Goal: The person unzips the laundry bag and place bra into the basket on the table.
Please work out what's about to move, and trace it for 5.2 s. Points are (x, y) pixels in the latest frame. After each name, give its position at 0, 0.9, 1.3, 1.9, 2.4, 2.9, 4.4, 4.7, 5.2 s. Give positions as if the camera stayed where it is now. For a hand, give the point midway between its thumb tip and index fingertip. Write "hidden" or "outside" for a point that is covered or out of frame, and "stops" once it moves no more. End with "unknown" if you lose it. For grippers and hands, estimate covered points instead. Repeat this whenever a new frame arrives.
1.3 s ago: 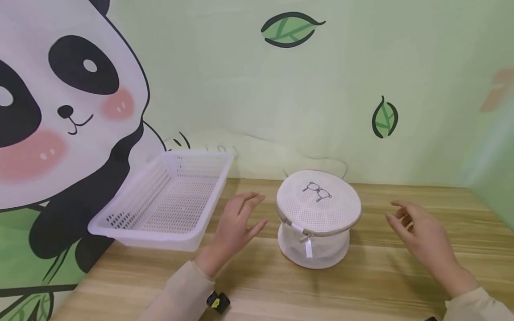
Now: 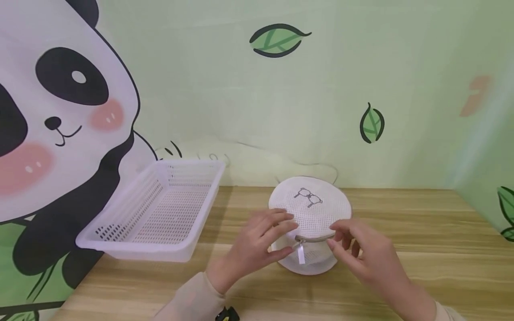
left hand: (290, 230) (293, 226) (294, 223) (300, 224) (302, 226) (304, 228) (301, 230) stops
right hand: (321, 228) (309, 233) (309, 233) (308, 236) (307, 238) (311, 237) (316, 239) (317, 239) (320, 237)

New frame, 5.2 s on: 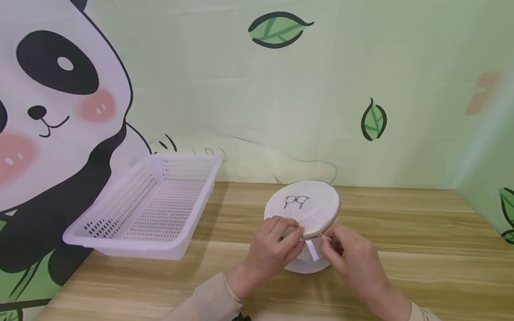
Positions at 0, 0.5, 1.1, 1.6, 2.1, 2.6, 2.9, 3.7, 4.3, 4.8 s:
white round mesh laundry bag: (304, 224) (305, 224) (304, 224) (305, 225) (307, 225) (308, 225) (309, 225) (312, 227) stops
left hand: (295, 227) (294, 226) (293, 226) (291, 225) (288, 220) (282, 216) (282, 214) (275, 207) (273, 206) (271, 204)
right hand: (317, 236) (318, 234) (319, 232) (324, 229) (327, 226) (329, 225) (329, 225) (330, 225) (332, 225) (327, 229)

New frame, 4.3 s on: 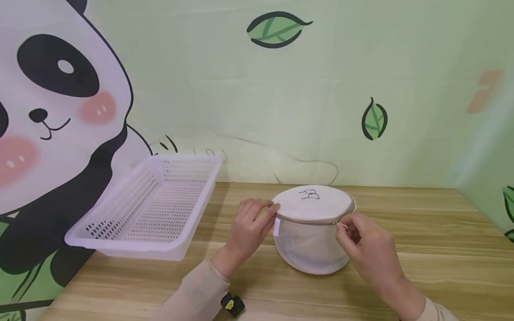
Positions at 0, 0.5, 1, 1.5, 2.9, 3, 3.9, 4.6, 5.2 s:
left hand: (273, 206) (271, 204) (273, 207) (279, 209) (309, 223) (309, 223) (305, 223) stops
right hand: (333, 224) (328, 228) (323, 230) (321, 230) (319, 232) (319, 233) (314, 238) (317, 238) (321, 238)

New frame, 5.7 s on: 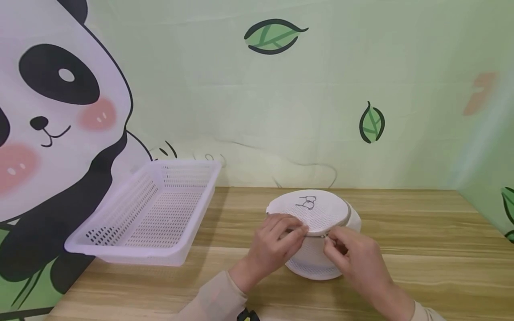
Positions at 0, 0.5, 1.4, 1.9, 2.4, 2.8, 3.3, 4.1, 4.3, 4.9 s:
left hand: (299, 224) (295, 224) (290, 220) (286, 216) (285, 215) (282, 214) (278, 212) (278, 212) (281, 212) (287, 217)

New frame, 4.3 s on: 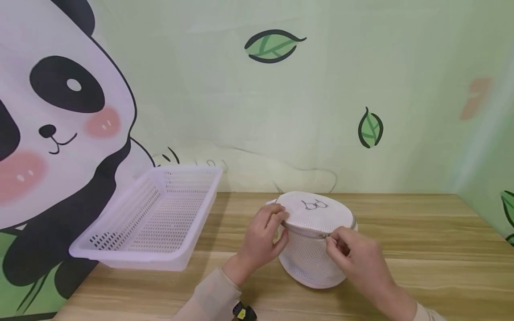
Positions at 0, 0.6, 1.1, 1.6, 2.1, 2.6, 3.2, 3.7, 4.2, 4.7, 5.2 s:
left hand: (281, 217) (288, 221) (300, 230) (306, 235) (306, 236) (304, 236) (301, 235) (297, 234) (294, 233) (292, 232) (290, 229)
right hand: (323, 239) (315, 244) (312, 245) (312, 247) (310, 248) (310, 247) (313, 246) (316, 245) (319, 243) stops

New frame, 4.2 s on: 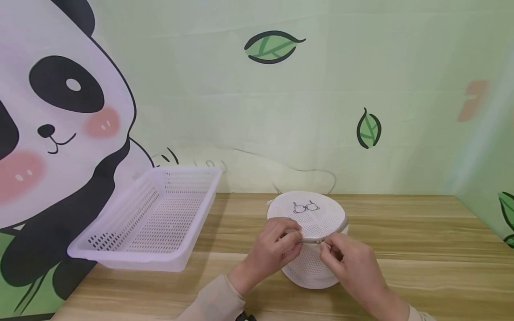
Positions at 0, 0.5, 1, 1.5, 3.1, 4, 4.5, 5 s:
left hand: (293, 234) (291, 232) (289, 230) (286, 227) (279, 218) stops
right hand: (318, 244) (319, 243) (321, 242) (322, 240) (326, 238) stops

